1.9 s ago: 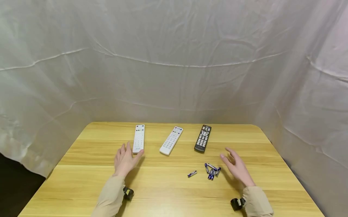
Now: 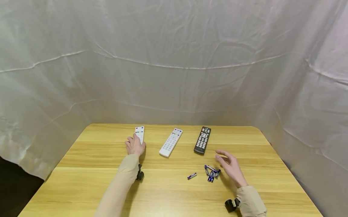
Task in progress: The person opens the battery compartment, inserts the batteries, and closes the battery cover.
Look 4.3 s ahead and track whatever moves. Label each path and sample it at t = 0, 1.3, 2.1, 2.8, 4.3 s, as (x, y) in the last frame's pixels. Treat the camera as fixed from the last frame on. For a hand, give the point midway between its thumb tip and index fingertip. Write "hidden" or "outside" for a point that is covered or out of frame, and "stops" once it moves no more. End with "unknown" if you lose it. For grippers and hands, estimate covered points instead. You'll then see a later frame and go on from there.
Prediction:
white remote control: (140, 137) (142, 148) (155, 156) (160, 157) (167, 160)
white battery cover: hidden hidden (159, 167) (165, 168) (173, 171)
left hand: (141, 139) (141, 143) (153, 149) (157, 152) (163, 155)
right hand: (217, 153) (210, 155) (201, 159) (200, 160) (185, 169)

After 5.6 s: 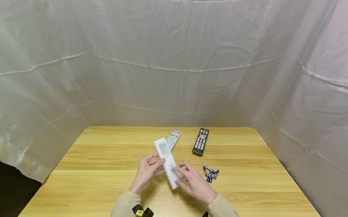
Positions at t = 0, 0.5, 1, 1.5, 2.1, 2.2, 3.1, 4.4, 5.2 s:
white remote control: (168, 163) (168, 163) (170, 165) (173, 168) (173, 168) (173, 169) (171, 166) stops
left hand: (164, 157) (164, 157) (166, 159) (169, 161) (170, 161) (170, 161) (168, 159) stops

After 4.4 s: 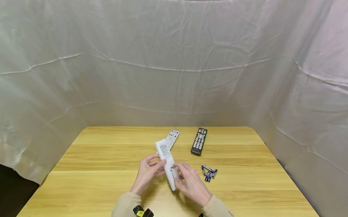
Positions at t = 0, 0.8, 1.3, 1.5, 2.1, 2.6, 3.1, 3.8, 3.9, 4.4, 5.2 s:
white battery cover: (176, 174) (176, 173) (183, 165) (190, 162) (207, 157) (215, 157) (221, 161) (224, 164) stops
right hand: (175, 174) (175, 173) (183, 165) (189, 162) (206, 155) (214, 156) (221, 160) (225, 163) (225, 162) (221, 159) (191, 173)

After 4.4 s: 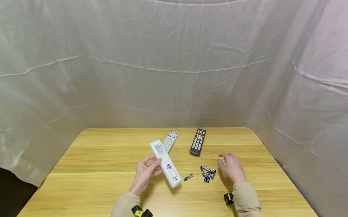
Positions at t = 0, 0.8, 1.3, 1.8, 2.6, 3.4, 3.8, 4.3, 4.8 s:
blue and silver battery: (188, 177) (188, 177) (188, 177) (186, 178) (191, 180) (192, 180) (191, 177) (191, 171) (189, 166)
right hand: (220, 160) (190, 173) (185, 181) (185, 184) (193, 182) (195, 183) (194, 179) (193, 175) (188, 167)

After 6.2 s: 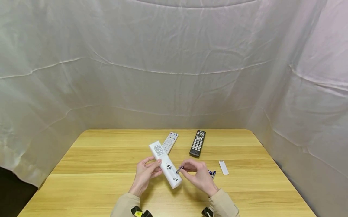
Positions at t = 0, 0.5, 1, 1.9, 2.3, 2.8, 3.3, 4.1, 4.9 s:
blue and silver battery: (180, 169) (178, 172) (176, 173) stops
right hand: (181, 169) (179, 172) (177, 175) (176, 175) (175, 177) (176, 178) (177, 178) (177, 176) (179, 178)

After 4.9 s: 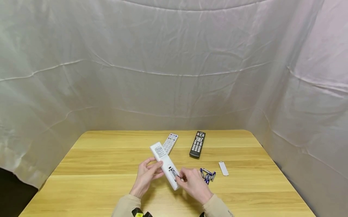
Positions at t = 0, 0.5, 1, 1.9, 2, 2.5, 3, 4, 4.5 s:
right hand: (179, 179) (178, 179) (179, 177) (179, 177) (179, 176) (181, 170) (199, 163) (209, 171) (209, 171)

